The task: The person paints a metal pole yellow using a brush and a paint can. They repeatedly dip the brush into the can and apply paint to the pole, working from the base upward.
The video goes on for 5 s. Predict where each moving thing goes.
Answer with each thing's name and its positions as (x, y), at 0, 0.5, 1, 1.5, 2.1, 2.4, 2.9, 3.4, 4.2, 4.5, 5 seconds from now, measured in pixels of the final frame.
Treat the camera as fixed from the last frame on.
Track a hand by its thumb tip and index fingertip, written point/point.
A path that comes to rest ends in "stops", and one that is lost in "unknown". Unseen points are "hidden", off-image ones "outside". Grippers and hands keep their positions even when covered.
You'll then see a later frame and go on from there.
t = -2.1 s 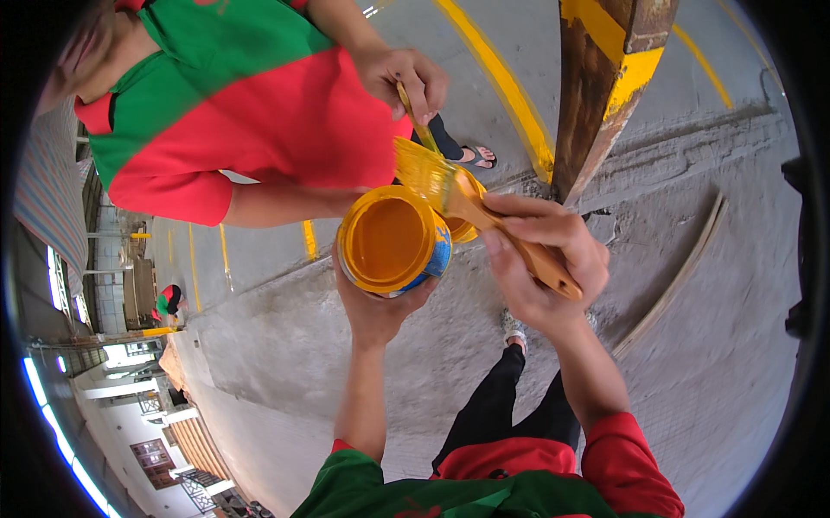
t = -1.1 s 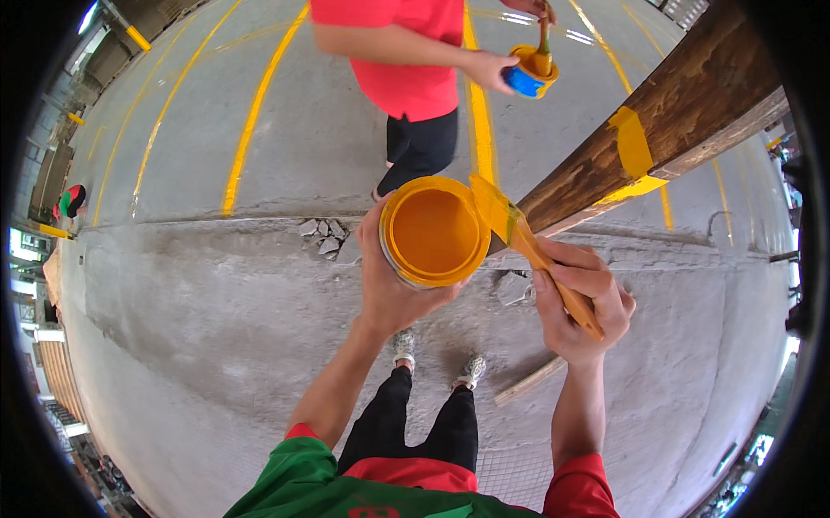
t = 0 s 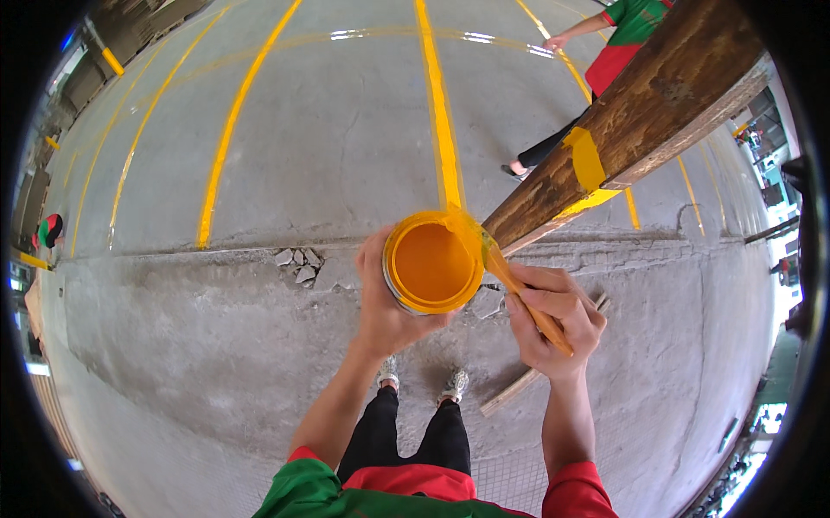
open can of yellow paint: (433, 263) (445, 266) (438, 292) (460, 320) (453, 334) (436, 288) (417, 250) (432, 247) (440, 261) (456, 261) (453, 260)
paintbrush with wooden handle: (506, 275) (513, 315) (535, 372) (571, 401) (554, 429) (616, 453) (610, 393) (572, 392) (575, 391) (582, 392) (545, 367)
left hand: (451, 303)/(398, 230) (459, 308)/(410, 233) (447, 342)/(409, 249) (459, 369)/(429, 276) (455, 373)/(434, 294) (436, 342)/(439, 256) (376, 308)/(398, 187) (389, 310)/(414, 181) (406, 328)/(434, 215) (432, 329)/(451, 216) (436, 327)/(450, 216)
right hand: (507, 296)/(527, 296) (516, 349)/(532, 349) (523, 388)/(538, 382) (573, 405)/(583, 401) (557, 439)/(565, 437) (590, 470)/(598, 459) (635, 396)/(617, 388) (585, 399)/(574, 397) (574, 404)/(575, 399) (583, 401)/(580, 401) (564, 369)/(552, 371)

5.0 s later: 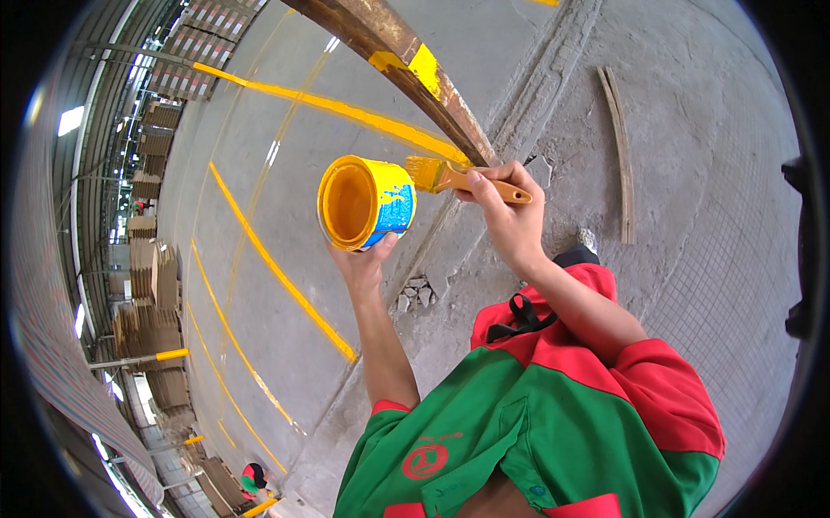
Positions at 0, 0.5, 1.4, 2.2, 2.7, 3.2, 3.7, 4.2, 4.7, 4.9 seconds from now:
open can of yellow paint: (366, 203) (368, 196) (491, 190) (456, 131) (456, 186) (455, 220) (452, 224) (444, 227) (452, 225) (451, 225)
paintbrush with wooden handle: (467, 183) (471, 174) (500, 164) (484, 75) (494, 120) (480, 101) (469, 89) (503, 135) (469, 83) (485, 72)
left hand: (393, 233)/(348, 192) (402, 223)/(347, 187) (517, 208)/(458, 183) (488, 141)/(429, 132) (486, 197)/(428, 185) (485, 229)/(428, 221) (484, 234)/(422, 227) (479, 239)/(414, 235) (483, 234)/(425, 226) (483, 231)/(424, 225)
right hand: (475, 170)/(482, 178) (481, 171)/(489, 175) (499, 170)/(500, 160) (509, 78)/(512, 74) (504, 118)/(506, 118) (489, 98)/(487, 96) (489, 88)/(487, 86) (507, 130)/(507, 132) (486, 82)/(483, 81) (502, 75)/(499, 72)

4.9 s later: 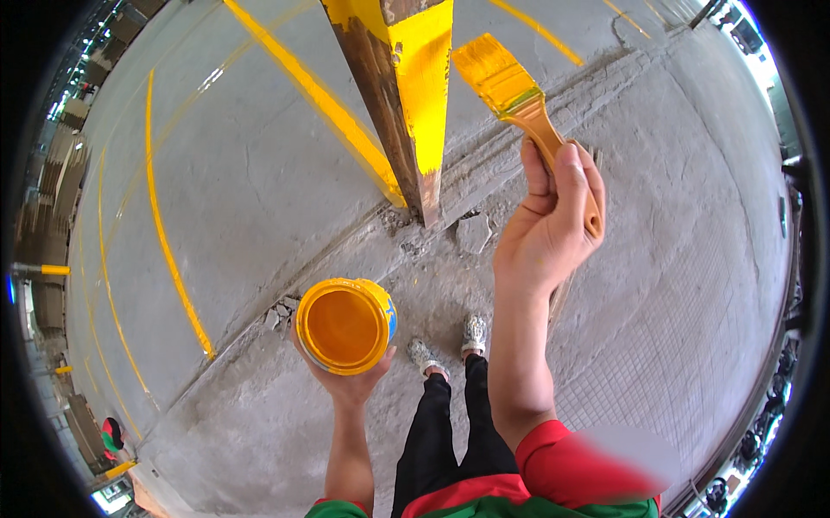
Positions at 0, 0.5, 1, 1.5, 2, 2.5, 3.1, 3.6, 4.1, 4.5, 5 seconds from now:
open can of yellow paint: (345, 326) (353, 328) (353, 329) (345, 332) (339, 334) (336, 332) (336, 333) (334, 336) (329, 340) (338, 338) (342, 336)
paintbrush with wooden handle: (534, 124) (481, 172) (511, 132) (463, 183) (429, 132) (432, 152) (413, 108) (390, 119) (421, 168) (458, 116) (523, 143)
left hand: (389, 348)/(304, 316) (398, 356)/(308, 316) (394, 352)/(312, 317) (388, 353)/(302, 322) (382, 355)/(298, 326) (379, 355)/(294, 326) (383, 353)/(296, 323) (380, 356)/(293, 328) (375, 361)/(290, 331) (381, 361)/(294, 329) (384, 362)/(300, 327)
right hand: (566, 152)/(558, 140) (492, 168)/(489, 166) (552, 169)/(542, 153) (462, 204)/(473, 191) (447, 177)/(432, 177) (452, 191)/(434, 191) (448, 165)/(416, 157) (427, 161)/(392, 152) (451, 202)/(429, 199) (496, 168)/(477, 166) (539, 177)/(545, 162)

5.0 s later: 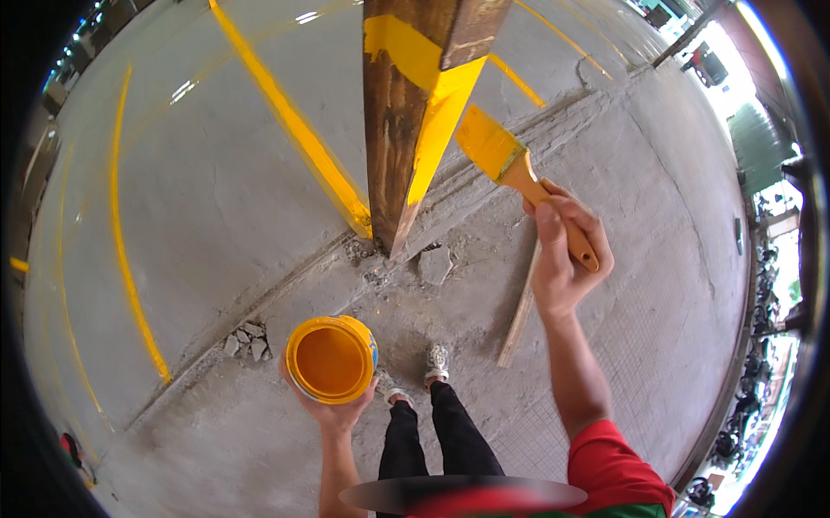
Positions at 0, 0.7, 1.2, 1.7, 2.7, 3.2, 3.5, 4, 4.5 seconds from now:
open can of yellow paint: (331, 359) (309, 352) (334, 314) (358, 316) (367, 324) stops
paintbrush with wooden handle: (527, 181) (466, 199) (439, 212) (415, 254) (427, 235) (442, 198) (425, 233) (462, 189) (439, 237)
left hand: (373, 383)/(287, 350) (350, 376)/(273, 345) (363, 332)/(309, 313) (379, 328)/(340, 312) (389, 337)/(348, 320) (390, 342)/(348, 325) stops
right hand: (538, 209)/(543, 197) (479, 204)/(478, 208) (444, 217)/(445, 219) (419, 251)/(419, 256) (430, 230)/(434, 235) (449, 197)/(452, 205) (429, 226)/(432, 231) (461, 194)/(464, 199) (437, 239)/(440, 240)

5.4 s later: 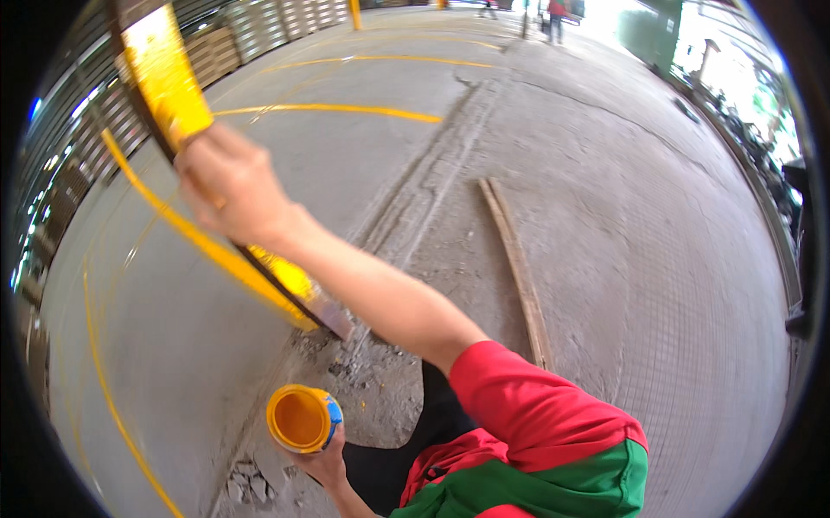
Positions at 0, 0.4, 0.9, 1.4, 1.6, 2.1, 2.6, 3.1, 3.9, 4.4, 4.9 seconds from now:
open can of yellow paint: (303, 418) (301, 420) (305, 425) (308, 422) (310, 419) (308, 421) (310, 425) (293, 392) (293, 360) (335, 339) (334, 342)
paintbrush with wooden handle: (201, 175) (285, 270) (270, 181) (278, 207) (251, 124) (312, 265) (241, 150) (308, 253) (346, 295) (334, 326) (326, 331)
left hand: (339, 427)/(278, 419) (336, 428)/(270, 419) (343, 431)/(278, 426) (345, 428)/(279, 421) (349, 429)/(282, 421) (349, 430)/(278, 423) (350, 434)/(281, 426) (331, 407)/(266, 389) (326, 374)/(275, 352) (361, 353)/(311, 332) (360, 355)/(316, 334)
right hand: (197, 179)/(198, 176) (279, 267)/(283, 267) (267, 177)/(280, 186) (277, 199)/(286, 198) (253, 123)/(262, 129) (308, 256)/(319, 260) (242, 150)/(257, 156) (310, 244)/(317, 244) (340, 282)/(347, 284) (329, 329)/(322, 313) (326, 338)/(322, 325)

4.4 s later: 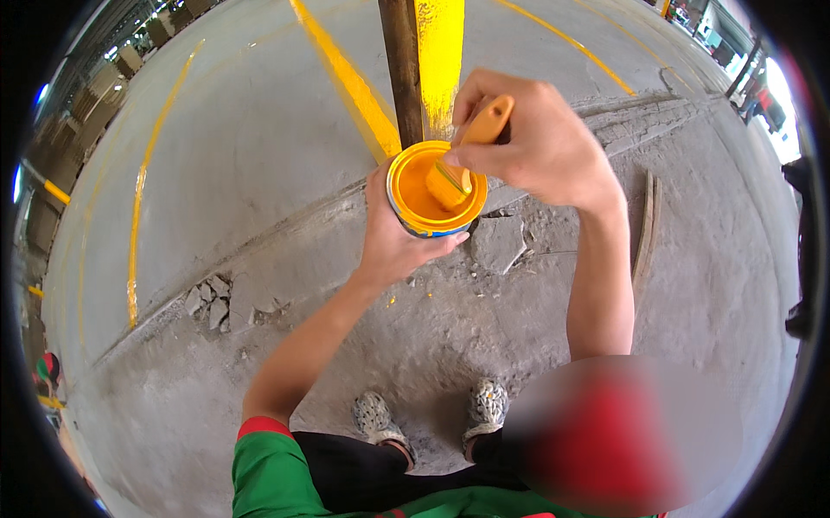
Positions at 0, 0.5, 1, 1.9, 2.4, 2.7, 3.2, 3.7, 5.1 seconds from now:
open can of yellow paint: (436, 190) (431, 195) (402, 193) (425, 178) (425, 154) (426, 148) (431, 100) (432, 80) (428, 241)
paintbrush with wooden handle: (469, 150) (441, 160) (415, 132) (487, 102) (498, 87) (501, 97) (506, 38) outside (488, 66)
left hand: (457, 234)/(410, 160) (453, 236)/(413, 169) (428, 228)/(391, 158) (454, 223)/(409, 150) (463, 195)/(417, 126) (463, 190)/(408, 121) (475, 150)/(425, 78) (472, 126)/(431, 69) (448, 293)/(390, 203)
right hand: (458, 149)/(465, 118) (434, 170)/(440, 151) (402, 152)/(418, 141) (482, 75)/(495, 67) (520, 44)/(523, 57) (529, 51)/(524, 75) (544, 1)/(533, 13) outside (493, 82)/(497, 73)

